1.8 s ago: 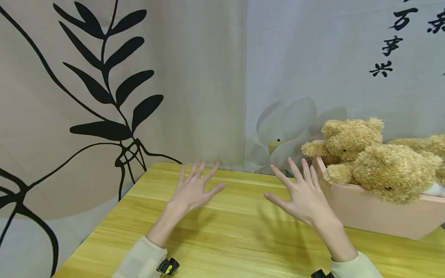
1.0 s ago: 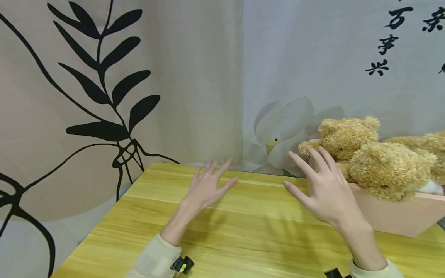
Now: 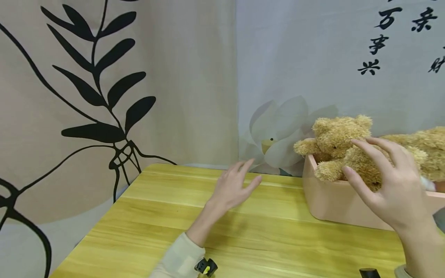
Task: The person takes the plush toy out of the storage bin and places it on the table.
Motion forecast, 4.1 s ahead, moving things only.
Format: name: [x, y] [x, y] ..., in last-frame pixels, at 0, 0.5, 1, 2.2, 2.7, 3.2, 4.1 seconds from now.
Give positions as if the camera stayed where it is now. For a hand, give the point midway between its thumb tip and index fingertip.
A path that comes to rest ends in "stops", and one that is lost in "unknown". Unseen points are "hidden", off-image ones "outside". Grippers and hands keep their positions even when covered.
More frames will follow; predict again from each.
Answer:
pink plastic storage bin: [370, 198] [370, 198] [370, 198] [385, 199] [369, 197] [346, 196] [326, 191]
tan teddy bear: [369, 167] [369, 167] [369, 167] [388, 170] [371, 169] [356, 169] [336, 164]
tan teddy bear: [337, 143] [337, 143] [337, 143] [341, 142] [326, 135] [301, 138] [284, 137]
tan teddy bear: [426, 146] [426, 146] [426, 146] [441, 152] [424, 151] [397, 149] [371, 146]
left hand: [254, 168] [266, 167] [273, 166] [315, 159] [335, 154] [342, 154] [317, 157]
right hand: [347, 157] [394, 155] [415, 166] [399, 189] [377, 189] [355, 187] [338, 185]

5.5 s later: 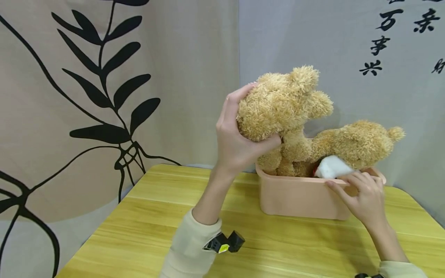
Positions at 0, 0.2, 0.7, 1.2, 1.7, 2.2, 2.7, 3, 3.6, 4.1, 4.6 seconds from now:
tan teddy bear: [282, 120] [272, 113] [241, 112] [211, 127] [207, 149] [215, 162] [220, 168] [221, 169] [224, 165] [227, 168] [228, 168]
left hand: [262, 107] [250, 102] [221, 100] [203, 110] [204, 126] [208, 133] [216, 143] [218, 146] [221, 140] stops

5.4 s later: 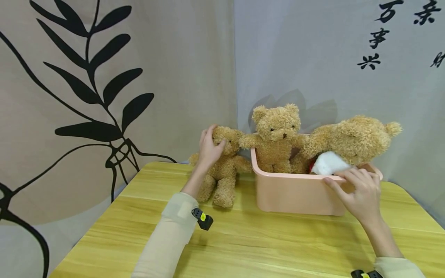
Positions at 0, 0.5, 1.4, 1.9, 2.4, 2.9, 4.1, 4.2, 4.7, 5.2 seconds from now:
tan teddy bear: [275, 143] [275, 143] [275, 143] [281, 145] [282, 146] [282, 144] [269, 115] [265, 112] [231, 106] [199, 109]
left hand: [218, 132] [234, 127] [276, 123] [278, 133] [284, 132] [280, 131] [262, 101] [258, 99] [223, 94] [196, 94]

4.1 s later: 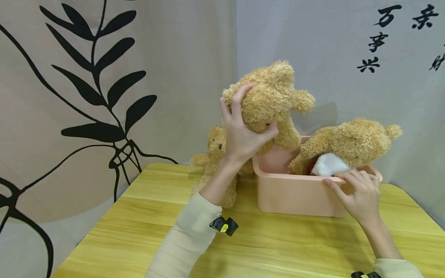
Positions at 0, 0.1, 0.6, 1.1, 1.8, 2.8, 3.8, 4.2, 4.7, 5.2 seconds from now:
tan teddy bear: [268, 116] [264, 113] [231, 107] [201, 109] [172, 130] [160, 170] [169, 164] stops
left hand: [262, 103] [257, 100] [225, 95] [199, 95] [176, 112] [165, 145] [168, 136] [168, 139] [167, 139] [171, 134]

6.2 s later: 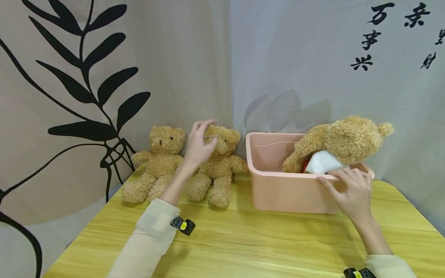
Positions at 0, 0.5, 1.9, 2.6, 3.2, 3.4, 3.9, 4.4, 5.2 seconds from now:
tan teddy bear: [339, 141] [339, 141] [339, 141] [331, 141] [302, 133] [292, 138] [290, 151] [295, 151] [292, 141]
left hand: [213, 130] [247, 134] [327, 128] [314, 120] [280, 106] [270, 113] [270, 132] [294, 147] [288, 139]

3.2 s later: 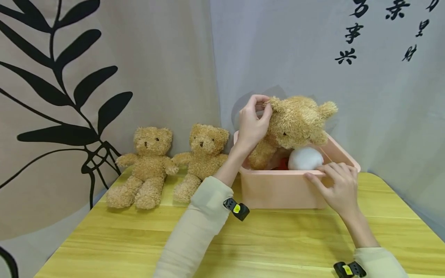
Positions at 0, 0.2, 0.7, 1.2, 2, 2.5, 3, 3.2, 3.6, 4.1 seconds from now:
tan teddy bear: [289, 130] [278, 135] [277, 148] [282, 149] [278, 139] [261, 114] [232, 106] [217, 106] [190, 120] [157, 143]
left hand: [266, 103] [255, 110] [257, 130] [281, 144] [274, 137] [254, 113] [215, 103] [198, 102] [169, 110] [133, 122]

